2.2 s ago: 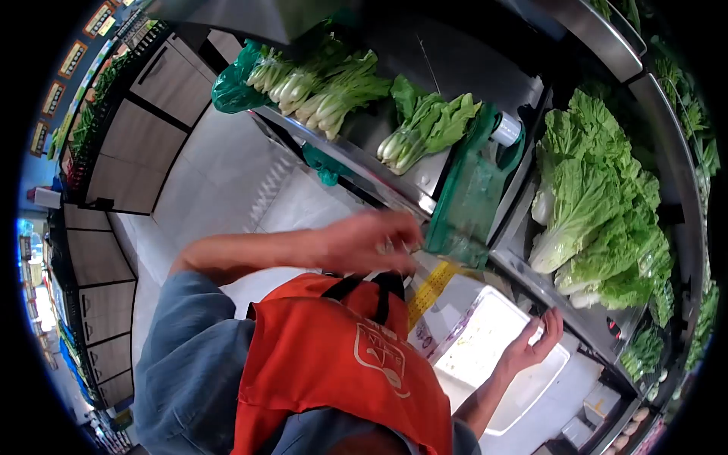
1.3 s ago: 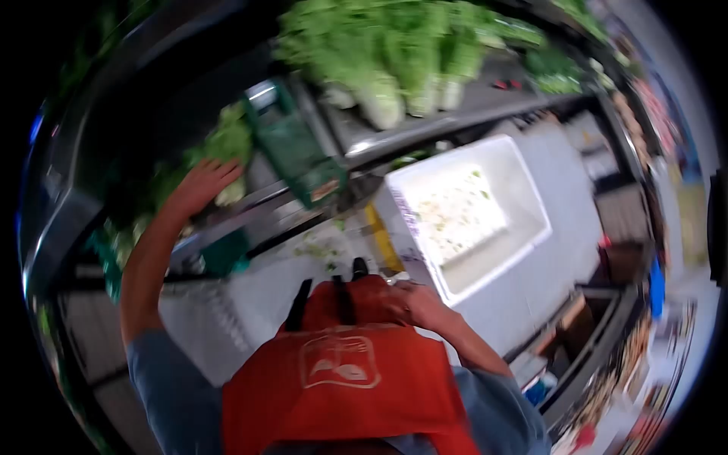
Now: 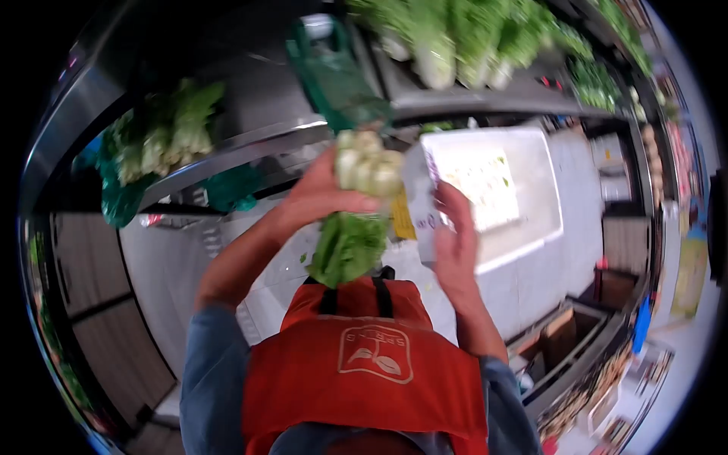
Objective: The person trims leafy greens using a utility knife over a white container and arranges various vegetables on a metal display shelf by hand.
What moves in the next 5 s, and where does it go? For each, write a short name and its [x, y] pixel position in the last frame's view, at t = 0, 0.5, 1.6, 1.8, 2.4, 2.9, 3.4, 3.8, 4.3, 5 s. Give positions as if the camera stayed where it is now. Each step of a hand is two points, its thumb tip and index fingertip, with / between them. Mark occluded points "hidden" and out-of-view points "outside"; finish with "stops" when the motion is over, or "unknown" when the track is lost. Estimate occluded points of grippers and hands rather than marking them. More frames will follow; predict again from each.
taped bok choy bunch: [357, 199] [427, 291] [550, 228] [555, 223] [536, 230] [520, 275] [530, 289] [534, 297] [534, 285] [531, 287]
red and black utility knife: [551, 83] [551, 83] [551, 83] [549, 82] [569, 170] [552, 266] [551, 282] [544, 286] [554, 284] [550, 288]
left hand: [376, 207]/[378, 144] [417, 265]/[436, 241] [550, 223]/[532, 210] [554, 223]/[536, 209] [542, 220]/[524, 198] [539, 270]/[527, 239] [546, 293]/[540, 259] [544, 307]/[537, 283] [547, 289]/[536, 264] [541, 293]/[532, 270]
right hand: [429, 225]/[443, 188] [533, 310]/[535, 300] [568, 91]/[567, 84] [555, 87]/[555, 80] [574, 165]/[565, 173] [558, 275]/[556, 260] [554, 292]/[555, 276] [547, 295]/[546, 280] [558, 294]/[559, 279] [554, 298]/[555, 285]

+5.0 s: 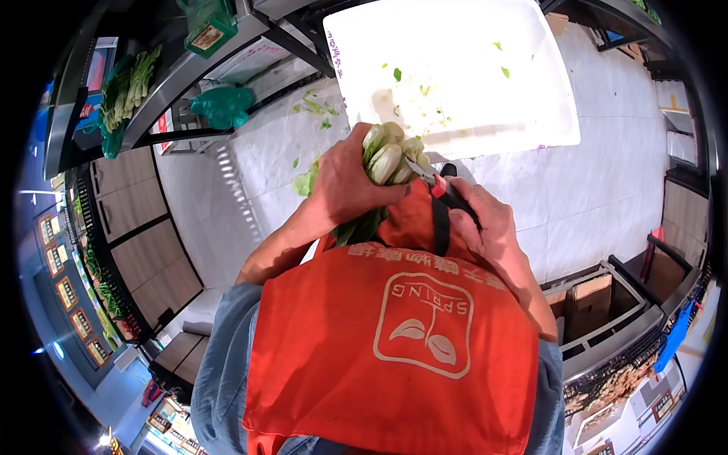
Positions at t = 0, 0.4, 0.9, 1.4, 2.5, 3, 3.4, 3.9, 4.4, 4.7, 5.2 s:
taped bok choy bunch: [375, 173] [375, 158] [374, 155] [373, 151] [387, 150] [391, 151] [355, 121] [361, 120] [385, 123] [429, 131] [573, 201]
red and black utility knife: [441, 188] [458, 166] [424, 162] [450, 148] [440, 147] [470, 135] [437, 137] [449, 140] [476, 129] [522, 86] [612, 161]
left hand: [402, 189]/[382, 142] [399, 167]/[379, 126] [397, 167]/[382, 122] [398, 160]/[382, 121] [408, 168]/[401, 125] [410, 171]/[406, 124] [404, 136]/[401, 91] [403, 136]/[404, 100] [399, 91]/[400, 66] [459, 98]/[472, 86] [596, 206]/[583, 170]
right hand: [449, 212]/[451, 183] [467, 189]/[468, 161] [434, 188]/[440, 154] [454, 169]/[459, 146] [450, 164]/[452, 135] [476, 149]/[473, 137] [444, 161]/[452, 135] [455, 156]/[462, 144] [463, 140]/[461, 133] [486, 126]/[507, 97] [603, 185]/[601, 172]

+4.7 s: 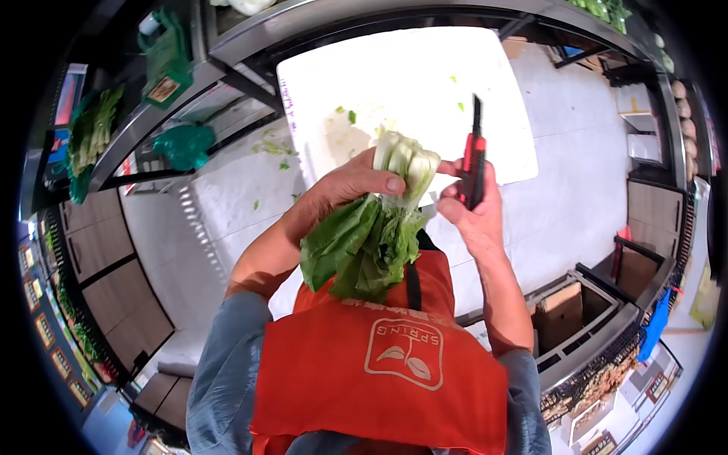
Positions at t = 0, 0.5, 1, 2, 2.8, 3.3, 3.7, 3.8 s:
taped bok choy bunch: [378, 214] [543, 249] [611, 202] outside outside outside stops
red and black utility knife: [474, 154] [572, 199] [633, 175] [625, 67] [611, 6] outside stops
left hand: [406, 187]/[422, 155] [552, 247]/[539, 211] [595, 151]/[589, 160] outside outside outside outside outside
right hand: [435, 200]/[458, 165] [559, 225]/[557, 210] [635, 179]/[620, 165] [627, 74]/[621, 72] [611, 9]/[607, 10] outside stops

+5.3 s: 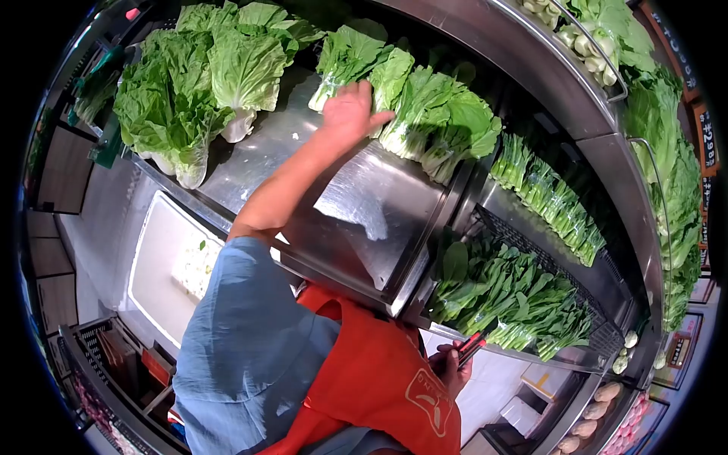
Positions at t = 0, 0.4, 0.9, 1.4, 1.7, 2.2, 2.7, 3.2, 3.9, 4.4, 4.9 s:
taped bok choy bunch: [345, 63] [357, 66] [353, 71] [344, 78] [344, 78] [344, 78] [344, 78] [344, 78] hidden hidden hidden
red and black utility knife: [471, 345] [469, 343] [467, 335] [450, 360] [404, 380] [338, 415] [163, 412] [101, 344] [56, 251] [74, 133] [96, 100]
left hand: [390, 118]/[361, 88] [367, 72]/[336, 51] [374, 77]/[338, 56] [224, 207]/[221, 197] [186, 382]/[198, 379] [262, 410]/[256, 393] [164, 412]/[162, 408] [116, 354]/[116, 354] [75, 275]/[76, 276] [76, 247]/[78, 248] [69, 213]/[70, 215]
right hand: [456, 349]/[458, 342] [456, 346]/[458, 339] [452, 338]/[454, 331] [438, 365]/[440, 353] [398, 389]/[395, 381] [331, 423]/[332, 413] [167, 421]/[168, 416] [103, 354]/[107, 351] [57, 258]/[59, 255] [73, 134]/[75, 138] [90, 102]/[97, 103]

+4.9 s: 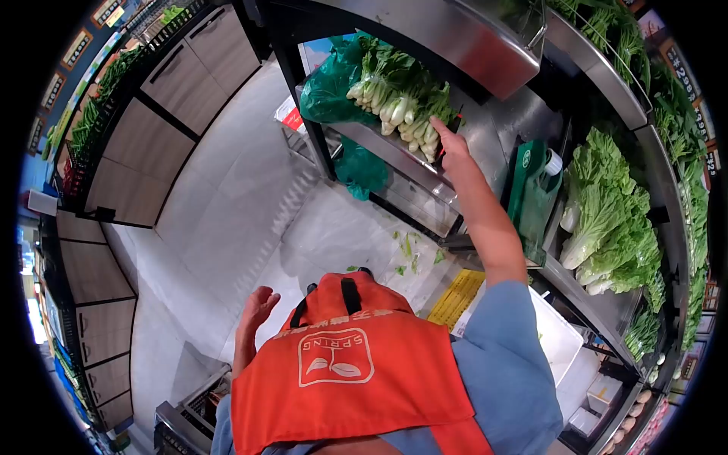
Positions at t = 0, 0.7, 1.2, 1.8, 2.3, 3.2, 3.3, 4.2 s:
red and black utility knife: [454, 127] [514, 217] [451, 349] [528, 421] [539, 421] [524, 421] [520, 408] [521, 406]
taped bok choy bunch: [429, 123] [466, 195] [415, 326] [482, 403] [521, 396] [518, 410] [508, 413] [521, 411]
left hand: [277, 296]/[271, 294] [394, 238]/[436, 190] [404, 351]/[445, 315] [470, 432]/[516, 396] [529, 417]/[550, 388] [528, 422]/[526, 418] [515, 420]/[520, 416] [521, 422]/[529, 418]
right hand: [432, 118]/[433, 127] [500, 216]/[490, 214] [455, 338]/[431, 333] [504, 421]/[515, 411] [534, 426]/[540, 417] [522, 422]/[526, 415] [518, 414]/[517, 409] [519, 410]/[516, 408]

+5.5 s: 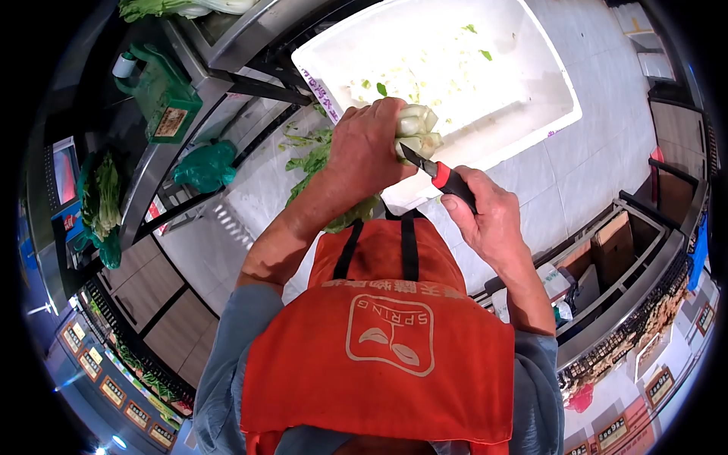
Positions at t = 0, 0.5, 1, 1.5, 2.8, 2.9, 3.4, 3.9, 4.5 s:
red and black utility knife: [441, 175] [449, 168] [460, 165] [454, 165] [452, 143] [459, 136] [465, 153] [478, 155] [429, 176]
taped bok choy bunch: [381, 154] [387, 155] [390, 156] [395, 169] [390, 152] [391, 150] [391, 150] [390, 156] [384, 147]
left hand: [411, 160]/[407, 108] [408, 160]/[406, 115] [414, 158]/[405, 118] [414, 174]/[417, 138] [407, 157]/[405, 120] [408, 159]/[404, 119] [411, 167]/[413, 116] [407, 169]/[398, 117] [404, 163]/[390, 114]
right hand: [441, 197]/[455, 179] [448, 187]/[461, 173] [459, 180]/[464, 170] [451, 177]/[460, 164] [453, 154]/[459, 150] [460, 148]/[458, 150] [463, 170]/[465, 152] [476, 170]/[485, 157] [428, 194]/[439, 187]

